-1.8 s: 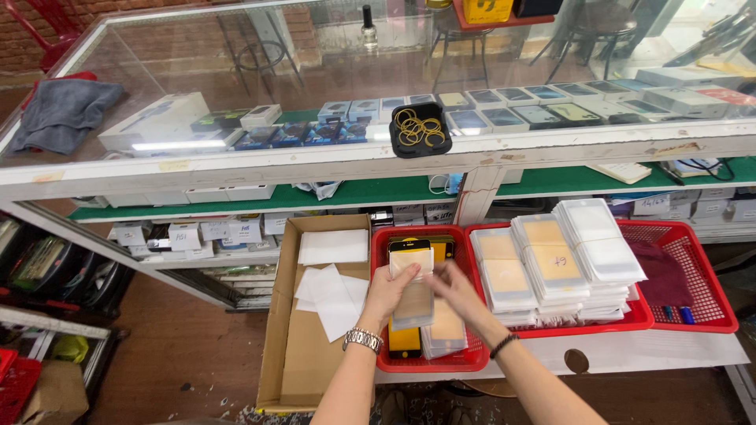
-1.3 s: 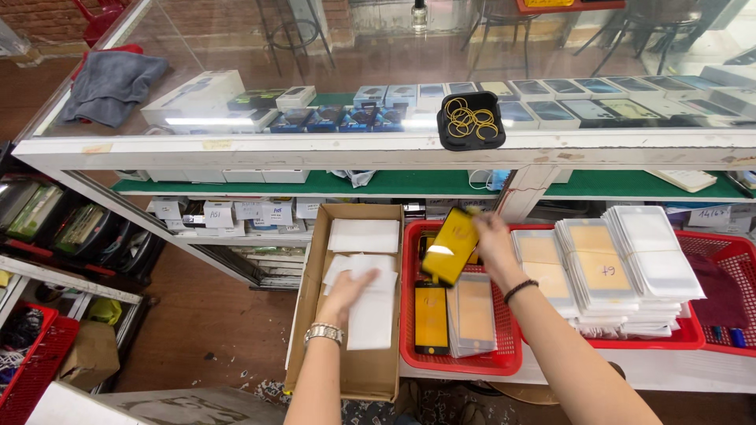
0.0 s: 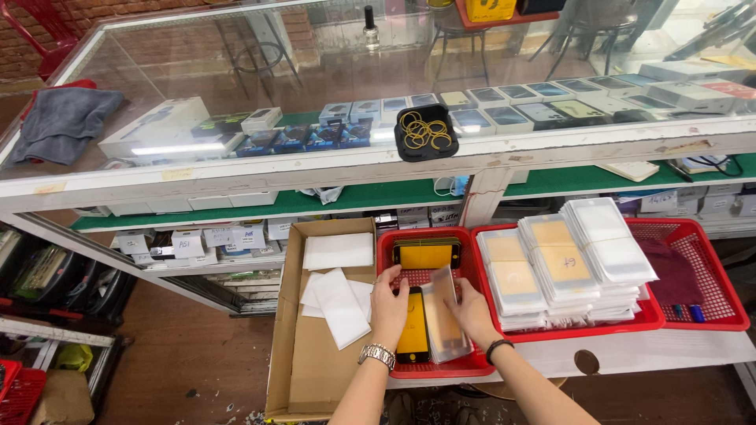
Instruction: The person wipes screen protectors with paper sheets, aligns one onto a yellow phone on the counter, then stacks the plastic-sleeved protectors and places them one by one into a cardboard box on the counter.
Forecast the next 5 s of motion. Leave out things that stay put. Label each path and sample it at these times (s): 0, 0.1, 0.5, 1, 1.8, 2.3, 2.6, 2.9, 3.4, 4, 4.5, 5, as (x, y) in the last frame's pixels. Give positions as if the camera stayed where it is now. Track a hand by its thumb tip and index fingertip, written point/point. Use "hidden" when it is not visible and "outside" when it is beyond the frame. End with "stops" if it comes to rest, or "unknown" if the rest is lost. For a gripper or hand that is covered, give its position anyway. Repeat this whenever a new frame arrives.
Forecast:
yellow-backed screen protector: (445, 314) (437, 296) (437, 260) (455, 223) (411, 325) (411, 325) (411, 325) (411, 325) hidden hidden hidden hidden
translucent white sleeve: (445, 314) (437, 296) (441, 278) (409, 322) (344, 306) (344, 306) (344, 306) (344, 306) (344, 306) hidden hidden hidden
yellow-backed screen protector: hidden (448, 329) (448, 329) (448, 329) (448, 329) (455, 298) (450, 283) (427, 266) (435, 262) (410, 323) stops
translucent white sleeve: hidden (448, 329) (448, 329) (448, 329) (448, 329) (455, 298) (450, 283) (427, 266) (418, 311) (335, 303) stops
yellow-backed screen protector: hidden hidden hidden hidden hidden (447, 327) (447, 327) (447, 327) (447, 327) (447, 327) (444, 305) (437, 279)
translucent white sleeve: hidden hidden hidden hidden hidden (447, 327) (447, 327) (447, 327) (447, 327) (447, 327) (444, 305) (438, 279)
left hand: (408, 281)/(397, 269) (421, 274)/(407, 263) (435, 259)/(441, 264) (418, 294)/(419, 293) (357, 276)/(319, 262) (394, 272)/(384, 260) (430, 265)/(417, 251) (418, 239)/(425, 240) (430, 288)/(432, 290) (335, 286)/(303, 279) (376, 270)/(351, 255) (428, 247)/(435, 250)
right hand: (441, 298)/(453, 274) (438, 286)/(438, 277) (442, 295)/(434, 289) (463, 219)/(458, 211) (436, 320)/(456, 293) (453, 275)/(459, 275) (457, 260)/(455, 267) (439, 295)/(432, 294) (447, 225)/(442, 222) (414, 287)/(419, 269) (441, 303)/(460, 271) (444, 295)/(436, 289)

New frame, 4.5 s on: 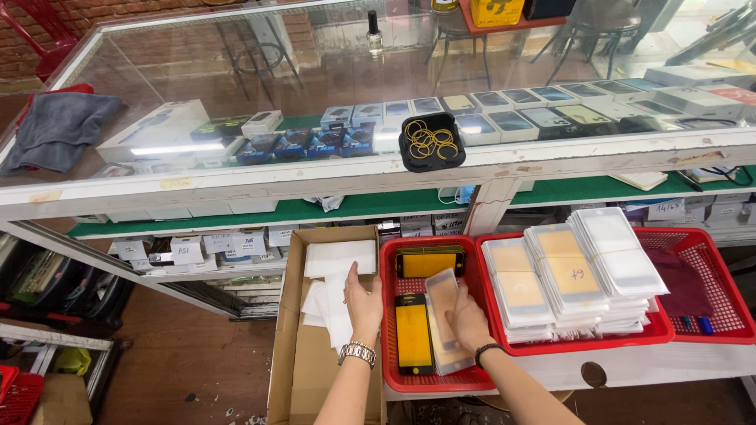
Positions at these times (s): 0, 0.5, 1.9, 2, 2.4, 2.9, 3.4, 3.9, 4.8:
yellow-backed screen protector: (446, 314) (440, 289) (416, 342) (416, 342) (416, 342) (416, 342) (416, 342) hidden hidden
translucent white sleeve: (446, 314) (442, 291) (347, 308) (345, 310) (345, 310) (345, 310) (345, 310) hidden hidden
yellow-backed screen protector: hidden (448, 336) (448, 336) (448, 336) (454, 318) (437, 274) (435, 273) (416, 328) (416, 341)
translucent white sleeve: hidden (448, 336) (448, 336) (448, 336) (454, 318) (437, 274) (422, 311) (339, 321) (347, 333)
left hand: (378, 277)/(352, 262) (431, 255)/(438, 258) (348, 289)/(310, 270) (363, 286)/(327, 266) (394, 285)/(384, 270) (436, 248)/(440, 251) (436, 291)/(435, 292) (334, 300)/(326, 290) (389, 283)/(361, 262)
right hand: (444, 311)/(463, 279) (447, 305)/(439, 298) (438, 328)/(462, 304) (437, 337)/(459, 305) (462, 303)/(466, 295) (443, 293)/(436, 283) (453, 234)/(447, 235) (420, 284)/(420, 281) (452, 291)/(459, 290)

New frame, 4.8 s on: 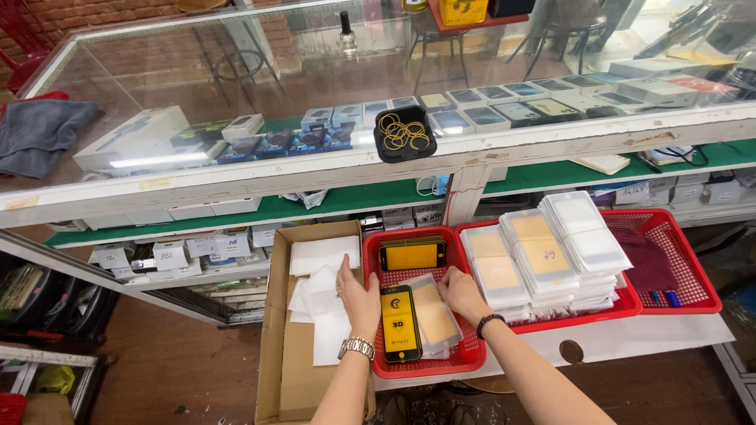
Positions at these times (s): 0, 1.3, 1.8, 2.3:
yellow-backed screen protector: (433, 314) (417, 281) (407, 261) (406, 281)
translucent white sleeve: (433, 314) (416, 279) (409, 277) (333, 305)
left hand: (373, 276)/(345, 256) (413, 258)/(410, 254) (417, 260)/(422, 262) (336, 284)/(338, 282)
right hand: (434, 280)/(441, 279) (428, 271)/(427, 273) (426, 267)/(426, 265) (419, 251)/(417, 248)

